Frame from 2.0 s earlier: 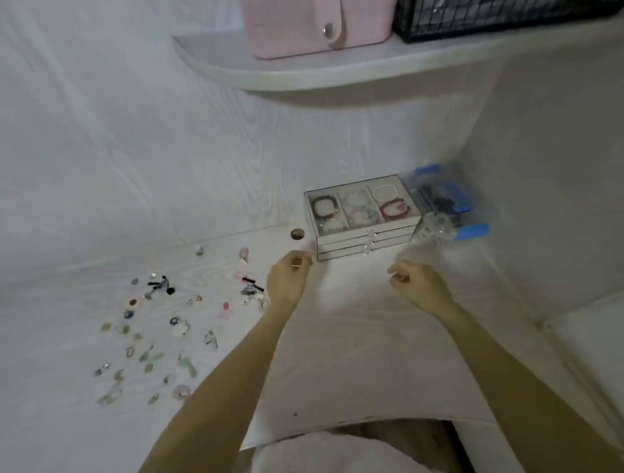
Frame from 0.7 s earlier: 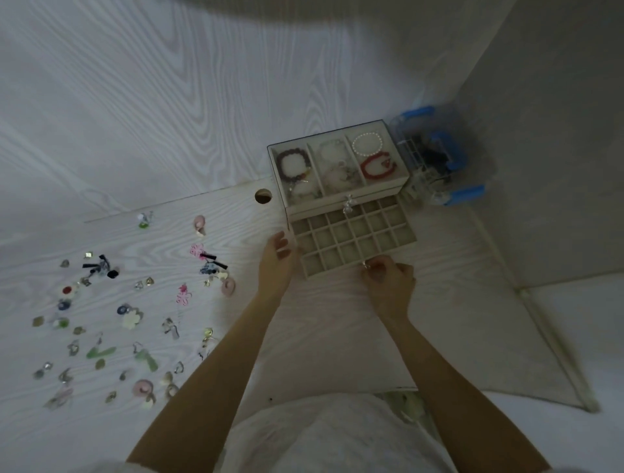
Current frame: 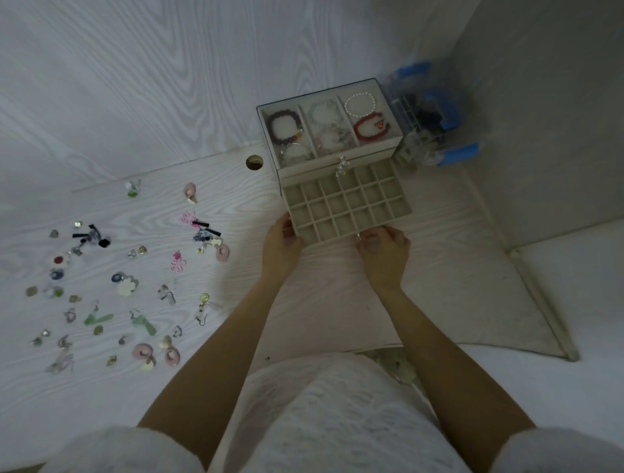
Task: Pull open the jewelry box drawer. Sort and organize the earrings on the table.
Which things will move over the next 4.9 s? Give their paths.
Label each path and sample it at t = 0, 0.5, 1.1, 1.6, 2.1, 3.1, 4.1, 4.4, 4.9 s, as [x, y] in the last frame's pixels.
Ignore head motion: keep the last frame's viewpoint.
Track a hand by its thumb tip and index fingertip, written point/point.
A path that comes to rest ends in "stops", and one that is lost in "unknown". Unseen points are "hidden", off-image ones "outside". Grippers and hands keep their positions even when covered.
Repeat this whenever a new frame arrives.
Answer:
pale pink ring earring: [143, 353] [143, 353] [143, 353] [137, 348] [192, 285] [256, 226] [256, 221] stops
pale pink ring earring: [222, 252] [222, 252] [222, 252] [222, 241] [266, 266] [262, 224] stops
pale pink ring earring: [172, 355] [172, 355] [172, 355] [172, 355] [172, 355] [172, 355] [167, 350] [179, 357] [256, 266]
pale pink ring earring: [190, 191] [190, 191] [190, 191] [190, 191] [190, 191] [190, 191] [213, 219] [256, 273] [286, 263]
left hand: [302, 239]/[301, 214] [280, 242]/[274, 228] [150, 374]/[131, 359] [137, 347]/[133, 343] [196, 281]/[194, 283] [249, 235]/[249, 220] [173, 353]/[160, 356] [178, 360]/[174, 357] [258, 268]/[255, 261]
right hand: [356, 243]/[361, 239] [355, 255]/[360, 247] [237, 283]/[225, 268] [222, 258]/[220, 245] [262, 265]/[264, 263] [261, 226]/[260, 210] [217, 220]/[213, 218] [254, 273]/[257, 270] [291, 263]/[287, 252]

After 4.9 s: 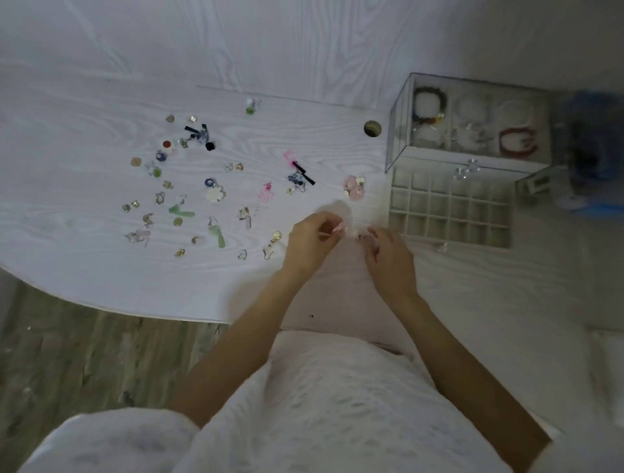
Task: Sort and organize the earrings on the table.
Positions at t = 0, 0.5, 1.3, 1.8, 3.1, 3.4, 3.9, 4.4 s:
pale pink ring earring: [366, 238] [358, 229] [353, 220] hidden hidden [359, 221] stops
black ribbon bow earring: [198, 135] [198, 135] [198, 135] [198, 135] [217, 167] [314, 255] [335, 259] [338, 259]
black ribbon bow earring: [299, 177] [299, 177] [299, 177] [296, 179] [305, 197] [362, 262] [383, 269] [360, 259]
left hand: [341, 231]/[340, 223] [342, 232]/[344, 213] [335, 232]/[341, 208] [208, 176]/[203, 158] [214, 151]/[212, 149] [320, 239]/[320, 238] [325, 268]/[325, 241] [334, 271]/[334, 243]
right hand: [371, 241]/[370, 229] [358, 238]/[366, 228] [363, 235]/[358, 208] [303, 181]/[289, 169] [310, 180]/[311, 181] [366, 252]/[368, 251] [391, 279]/[395, 257] [379, 271]/[378, 246]

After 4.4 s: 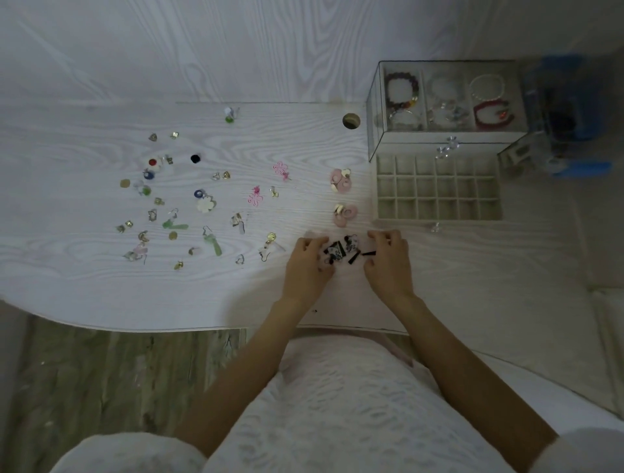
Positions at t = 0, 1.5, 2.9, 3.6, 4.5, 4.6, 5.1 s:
long green drop earring: [174, 224] hidden [382, 239] [383, 240] hidden hidden hidden
long green drop earring: [212, 242] [210, 238] [405, 240] [393, 241] hidden hidden hidden
bright pink dangling earring: [282, 171] [282, 171] [282, 171] [282, 171] [282, 171] [284, 171] [284, 183]
left hand: [331, 264]/[327, 237] [174, 221]/[171, 213] [390, 242]/[385, 229] [375, 243]/[378, 226] [244, 213]/[240, 198] [252, 205]/[248, 182] [251, 208]/[253, 199]
right hand: [375, 258]/[371, 234] [221, 236]/[210, 229] [404, 243]/[407, 235] [399, 246]/[389, 229] [298, 186]/[281, 173] [294, 169]/[274, 152] [286, 181]/[283, 176]

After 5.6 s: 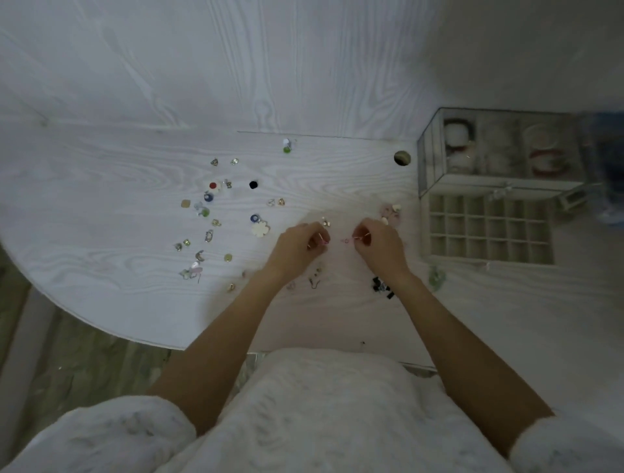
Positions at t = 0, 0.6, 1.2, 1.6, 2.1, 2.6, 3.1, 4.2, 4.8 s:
bright pink dangling earring: [321, 240] [448, 284] [460, 287] [472, 286] [468, 279] stops
bright pink dangling earring: [349, 240] [490, 288] [486, 288] [482, 289] [475, 277] stops
metallic dangling earring: [290, 250] [290, 250] [290, 250] [290, 250] [290, 250] [289, 248] hidden [428, 316] [447, 313]
metallic dangling earring: [316, 279] [316, 279] [316, 279] [316, 279] [316, 279] [318, 277] [333, 259] [467, 323] [460, 319]
left hand: [323, 246]/[324, 241] [459, 286]/[459, 276] [460, 297]/[468, 278] [468, 298]/[473, 272] [366, 302]/[365, 296] [294, 260]/[287, 252] [285, 251]/[286, 239] [439, 325]/[440, 312] [456, 323]/[453, 312]
right hand: [358, 239]/[356, 238] [488, 293]/[490, 287] [498, 302]/[490, 284] [486, 302]/[483, 274] [415, 291]/[403, 285] [330, 276]/[325, 270] [342, 256]/[333, 251] [465, 323]/[462, 325] [466, 320]/[464, 303]

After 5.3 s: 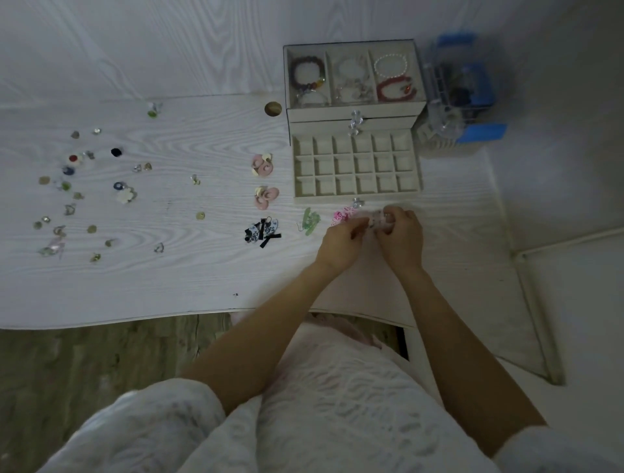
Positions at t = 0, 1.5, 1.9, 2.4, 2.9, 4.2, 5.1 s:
blue bead white flower earring: [124, 192] [118, 187] [103, 201] [101, 205] [173, 161] [240, 123] [238, 126]
blue and red bead flower earring: [71, 164] [71, 164] [71, 164] [84, 162] [234, 135] [256, 127] [251, 129]
left hand: [359, 230]/[366, 222] [127, 195]/[122, 184] [103, 210]/[109, 198] [101, 209]/[107, 199] [178, 163]/[182, 159] [238, 137]/[243, 124] [83, 226]/[75, 213]
right hand: [381, 230]/[385, 214] [168, 180]/[164, 179] [75, 157]/[53, 154] [89, 166]/[83, 161] [237, 133]/[234, 131] [266, 138]/[256, 119] [156, 121]/[136, 106]

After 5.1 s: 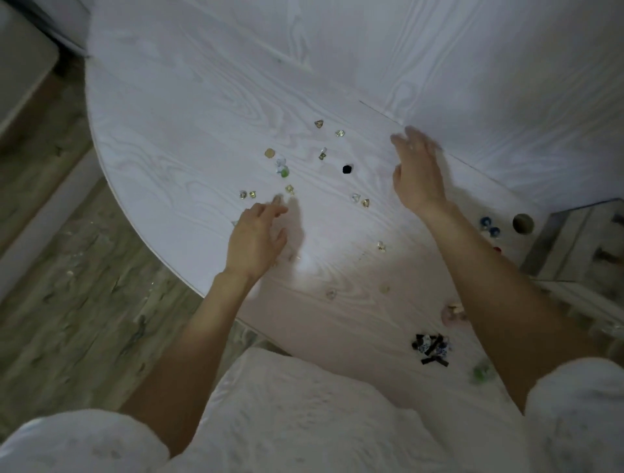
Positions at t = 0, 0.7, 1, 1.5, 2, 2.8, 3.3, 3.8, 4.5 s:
green and white bead earring: [283, 170] [289, 175] [364, 180] [426, 212] stops
green and white bead earring: hidden [380, 186] [420, 200] [436, 206] stops
black square stud earring: [347, 170] [347, 170] [347, 170] [347, 170] [347, 170] [362, 180] [426, 240] [440, 259] [441, 261]
gold-backed square stud earring: [269, 153] [269, 153] [269, 153] [269, 153] [269, 153] [271, 157] [335, 190] [428, 248] hidden
left hand: [284, 229]/[282, 209] [290, 175]/[292, 170] [367, 186]/[373, 178] [413, 213]/[430, 191] [323, 175]/[329, 166] [274, 158]/[271, 153] [341, 191]/[340, 187] [426, 249]/[428, 243] [323, 213]/[333, 204]
right hand: [406, 164]/[398, 135] [387, 186]/[379, 180] [427, 204]/[419, 200] [430, 215]/[442, 191] [388, 208]/[383, 192] [369, 180]/[363, 179] [431, 241]/[428, 237] [444, 261]/[447, 243] [392, 235]/[385, 224]

